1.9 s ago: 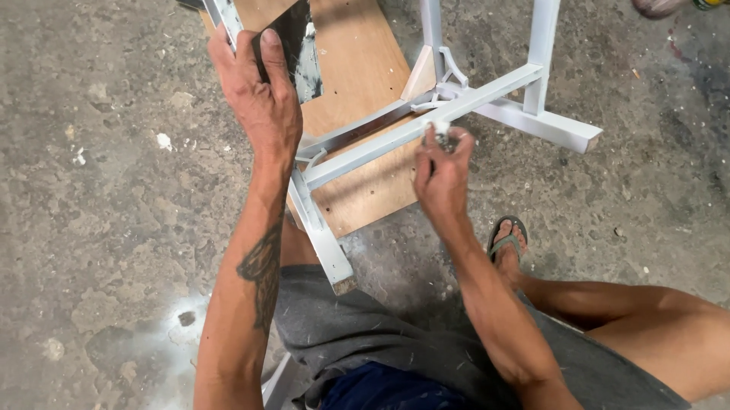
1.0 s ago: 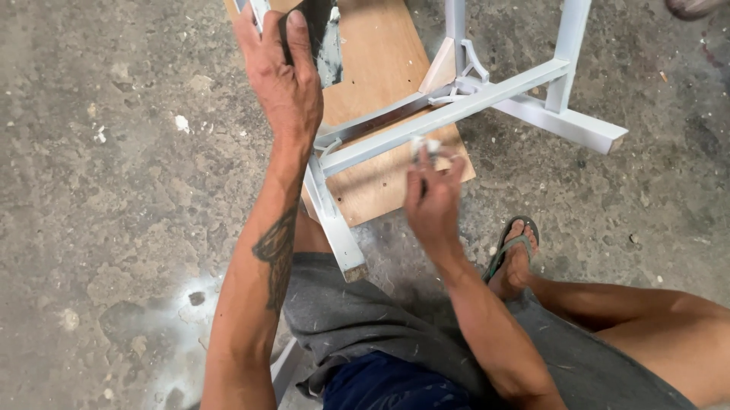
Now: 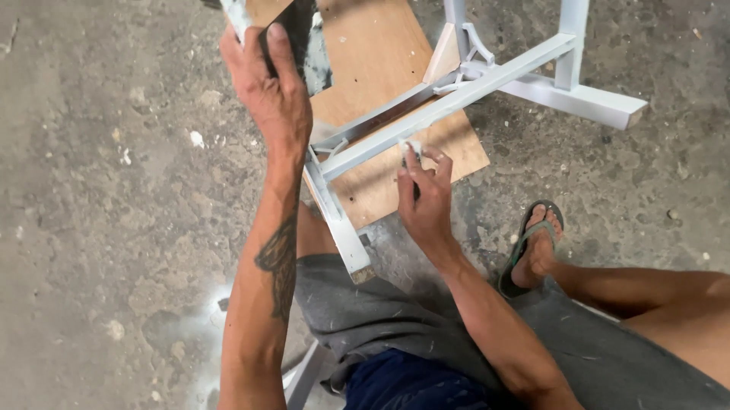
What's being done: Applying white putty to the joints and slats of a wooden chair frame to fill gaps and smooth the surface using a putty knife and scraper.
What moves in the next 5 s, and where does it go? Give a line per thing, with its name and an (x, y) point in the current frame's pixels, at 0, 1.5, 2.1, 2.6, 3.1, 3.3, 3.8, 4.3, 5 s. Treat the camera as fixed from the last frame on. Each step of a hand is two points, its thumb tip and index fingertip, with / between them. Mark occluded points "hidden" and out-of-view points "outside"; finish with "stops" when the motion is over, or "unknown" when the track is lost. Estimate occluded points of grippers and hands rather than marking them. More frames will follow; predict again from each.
white wooden chair frame: (447, 106) (487, 90) (483, 94) (482, 95) (479, 92) (473, 93) (470, 100) (484, 98) (473, 107)
wide dark scraper blade with putty: (303, 48) (335, 42) (336, 44) (333, 42) (325, 41) (319, 44) (315, 55) (322, 48) (319, 61)
small putty knife: (411, 162) (458, 147) (433, 148) (483, 120) (466, 127) (430, 140) (424, 168) (477, 128) (402, 174)
left hand: (278, 34)/(277, 30) (303, 30)/(304, 37) (301, 34)/(302, 42) (301, 34)/(300, 42) (293, 36)/(295, 37) (288, 36)/(290, 37) (287, 41)/(284, 37) (292, 40)/(295, 38) (291, 43)/(287, 33)
right hand: (404, 171)/(407, 146) (439, 158)/(448, 136) (410, 158)/(424, 127) (466, 125)/(481, 103) (448, 137)/(457, 114) (412, 152)/(422, 125) (420, 178)/(421, 157) (487, 134)/(488, 110) (408, 182)/(405, 155)

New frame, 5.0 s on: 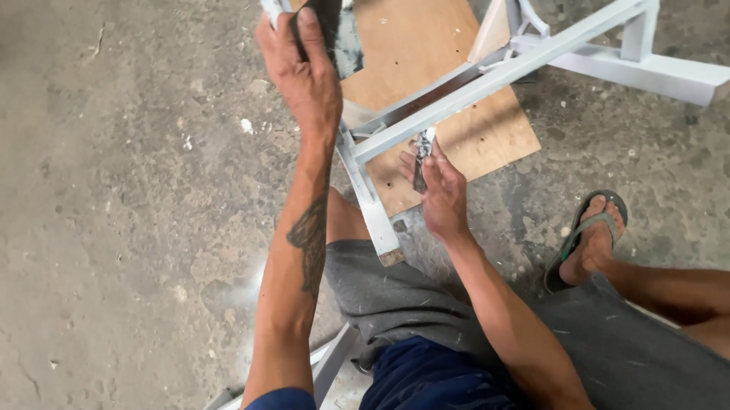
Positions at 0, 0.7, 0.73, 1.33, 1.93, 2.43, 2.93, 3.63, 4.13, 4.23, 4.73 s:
white wooden chair frame: (494, 80) (469, 93) (468, 94) (465, 92) (440, 106) (437, 107) (439, 110) (438, 105) (430, 107) (429, 106) (432, 101)
wide dark scraper blade with putty: (335, 36) (333, 51) (332, 51) (330, 53) (331, 47) (329, 50) (327, 47) (323, 45) (318, 46) (319, 46) (324, 41)
small putty knife: (423, 154) (379, 168) (378, 168) (396, 159) (366, 168) (417, 142) (419, 166) (431, 147) (383, 172) (404, 163) (362, 173)
left hand: (307, 19)/(305, 10) (304, 26)/(289, 3) (304, 25)/(287, 1) (300, 26)/(286, 7) (307, 32)/(304, 26) (307, 31)/(305, 25) (302, 26)/(294, 7) (294, 24)/(281, 8) (293, 23)/(281, 5) (292, 25)/(287, 14) (297, 20)/(295, 14)
right hand: (428, 162)/(428, 135) (368, 180)/(365, 165) (366, 179)/(363, 163) (383, 169)/(381, 150) (377, 191)/(349, 171) (426, 167)/(398, 147) (414, 185)/(412, 155) (416, 163)/(424, 138) (375, 185)/(377, 163) (390, 176)/(393, 160) (353, 190)/(355, 160)

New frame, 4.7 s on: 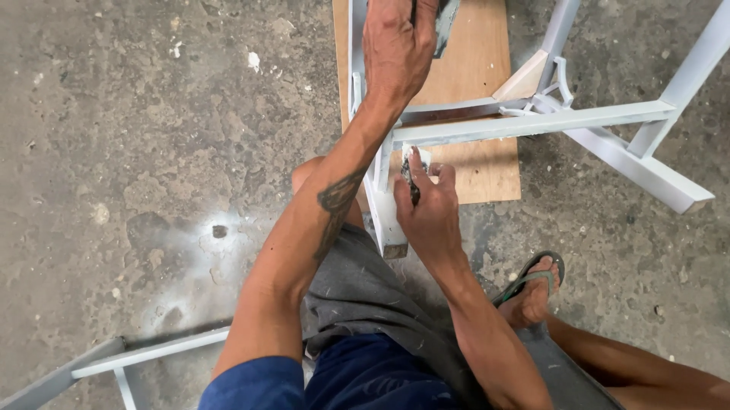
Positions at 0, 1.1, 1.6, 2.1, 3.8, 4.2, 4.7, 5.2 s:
white wooden chair frame: (528, 123) (646, 103) (626, 107) (614, 110) (555, 163) (546, 165) (544, 165) (547, 159)
wide dark scraper blade with putty: (445, 24) outside outside outside (455, 39) (465, 46) (460, 48) (457, 47)
small putty knife: (414, 169) (538, 202) (668, 175) (653, 185) (439, 196) (420, 196) (435, 195) (448, 189)
left hand: outside outside outside outside (415, 3)/outside (431, 7)/(429, 35) (425, 9)/(423, 27) (419, 8)/(414, 32)
right hand: (400, 182)/(411, 153) (534, 224)/(539, 187) (647, 205)/(651, 166) (641, 205)/(648, 165) (426, 217)/(430, 189) (404, 215)/(410, 186) (419, 214)/(426, 185) (429, 207)/(438, 178)

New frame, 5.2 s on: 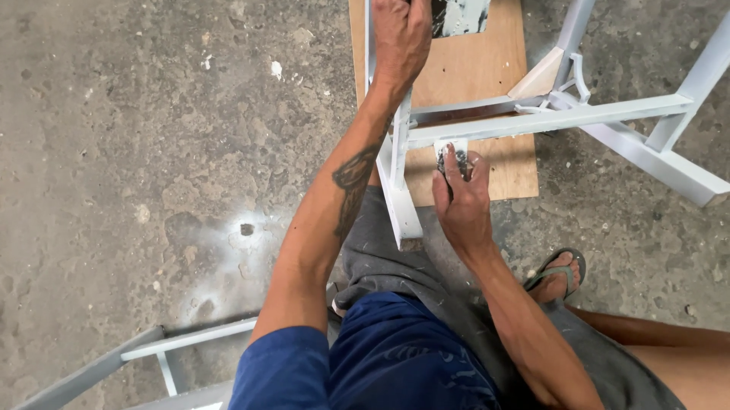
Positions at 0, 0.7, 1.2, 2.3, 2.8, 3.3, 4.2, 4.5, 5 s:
white wooden chair frame: (544, 121) (549, 116) (554, 116) (557, 118) (555, 118) (553, 119) (602, 105) (599, 107) (591, 108)
wide dark scraper blade with putty: (459, 16) (457, 11) (456, 9) (462, 14) (463, 15) (463, 15) (462, 0) stops
small putty knife: (454, 158) (466, 156) (490, 155) (454, 159) (487, 156) (425, 167) (486, 138) (487, 161) (468, 166)
left hand: outside/(420, 4) outside outside outside/(420, 2) unknown
right hand: (436, 176)/(444, 147) (450, 175)/(458, 146) (474, 170)/(482, 142) (437, 171)/(449, 145) (468, 160)/(479, 140) (412, 180)/(419, 156) (476, 146)/(477, 132) (481, 161)/(476, 150) (460, 167)/(450, 167)

